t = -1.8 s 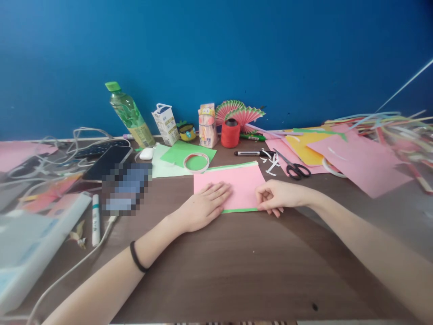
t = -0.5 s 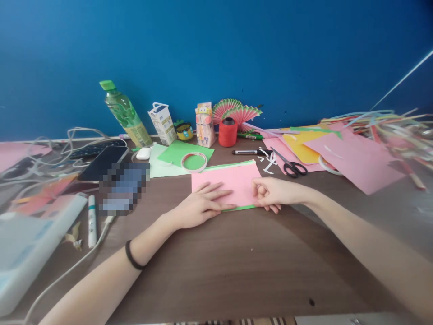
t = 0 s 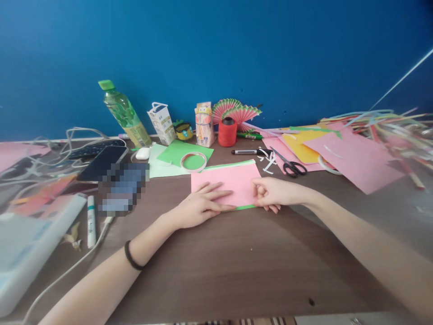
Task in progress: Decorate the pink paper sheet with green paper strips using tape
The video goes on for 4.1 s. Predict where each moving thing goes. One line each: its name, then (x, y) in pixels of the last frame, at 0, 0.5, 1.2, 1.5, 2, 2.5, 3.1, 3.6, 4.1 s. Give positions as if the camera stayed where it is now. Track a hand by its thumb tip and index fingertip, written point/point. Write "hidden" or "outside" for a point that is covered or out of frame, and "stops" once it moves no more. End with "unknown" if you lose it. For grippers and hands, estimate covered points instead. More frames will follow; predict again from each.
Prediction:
green paper strip: (238, 208) (233, 209) (239, 208) (240, 207) (240, 207) (240, 208) (250, 206) stops
left hand: (219, 211)/(235, 209) (219, 211)/(236, 206) (216, 210)/(235, 209) (216, 210)/(235, 209) (215, 210)/(235, 209) (213, 208)/(234, 209) (240, 230)/(248, 204) (248, 219)/(249, 201) (253, 225)/(252, 197)

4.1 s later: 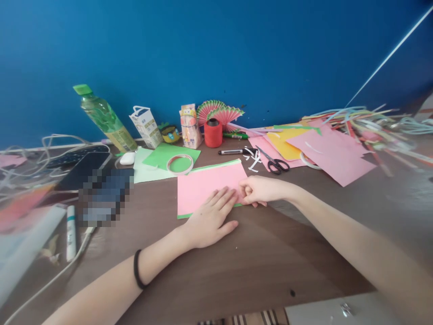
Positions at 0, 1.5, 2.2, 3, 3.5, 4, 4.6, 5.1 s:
green paper strip: (237, 205) (231, 206) (231, 206) (231, 206) (216, 208) stops
right hand: (243, 204)/(246, 200) (251, 204)/(257, 198) (253, 201)/(258, 198) (257, 199)/(268, 192) (248, 201)/(262, 194) stops

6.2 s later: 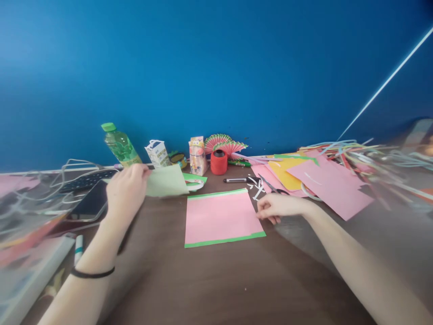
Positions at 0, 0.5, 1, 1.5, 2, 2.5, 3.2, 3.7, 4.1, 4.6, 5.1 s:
pale green paper sheet: (166, 181) (181, 182) (194, 183) (207, 180) (194, 178) (218, 191) (202, 160) (191, 156) stops
black-handled scissors: (273, 188) (273, 188) (275, 192) (277, 191) (272, 159) (239, 181) (247, 176) (236, 184) stops

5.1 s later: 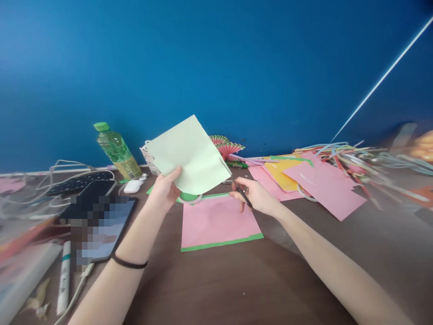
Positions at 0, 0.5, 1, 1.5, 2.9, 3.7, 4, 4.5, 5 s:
pale green paper sheet: (190, 157) (194, 159) (197, 161) (198, 162) (200, 163) (204, 165) (205, 166) (207, 167) (212, 172)
black-handled scissors: (235, 184) (235, 183) (237, 183) (238, 184) (239, 185) (241, 184) stops
left hand: (182, 167)/(181, 158) (185, 169)/(184, 159) (188, 170)/(187, 161) (189, 170)/(188, 161) (190, 171)/(190, 162) (194, 173)/(196, 166) (195, 174)/(196, 167) (196, 174)/(198, 169) (201, 177)/(203, 172)
right hand: (230, 194)/(236, 193) (230, 195)/(235, 194) (230, 194)/(236, 194) (231, 194)/(238, 194) (235, 193)/(240, 194) (239, 196)/(241, 192) (240, 195)/(243, 193) (244, 198)/(241, 192) (247, 197)/(241, 193)

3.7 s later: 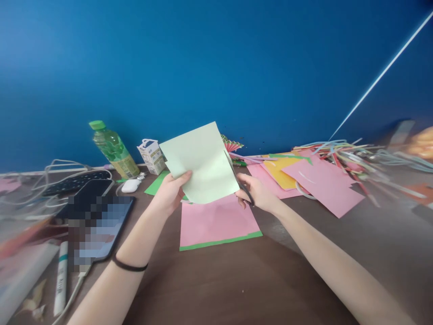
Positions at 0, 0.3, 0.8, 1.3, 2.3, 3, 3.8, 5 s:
pale green paper sheet: (202, 163) (203, 164) (205, 165) (210, 171) (215, 176) (220, 181) (224, 187) (200, 170)
black-handled scissors: (239, 182) (240, 182) (240, 181) (243, 182) (246, 186) (249, 184) (251, 182) (252, 167)
left hand: (192, 171)/(194, 165) (193, 172)/(194, 166) (194, 172)/(197, 168) (199, 175)/(202, 171) (203, 178)/(204, 176) (209, 181)/(209, 179) (213, 187)/(214, 185) (196, 176)/(197, 174)
right hand: (238, 194)/(240, 190) (238, 194)/(241, 191) (242, 196)/(240, 191) (245, 195)/(239, 191) (235, 189)/(235, 186) (237, 185)/(229, 176) (239, 183)/(236, 181) (240, 172)/(242, 172)

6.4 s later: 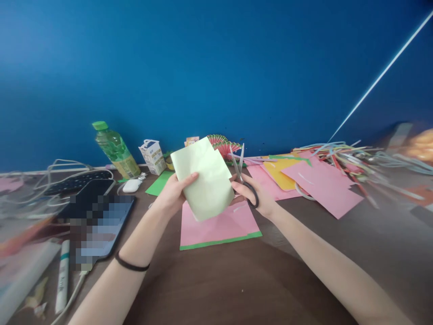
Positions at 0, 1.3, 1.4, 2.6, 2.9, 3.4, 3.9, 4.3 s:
black-handled scissors: (242, 178) (234, 191) stops
right hand: (232, 184)/(231, 186) (224, 202)/(225, 198) (224, 201)/(226, 199) (224, 198)/(228, 198) (224, 196)/(230, 198) (224, 196)/(232, 198) (223, 197)/(231, 200) (224, 197)/(228, 199)

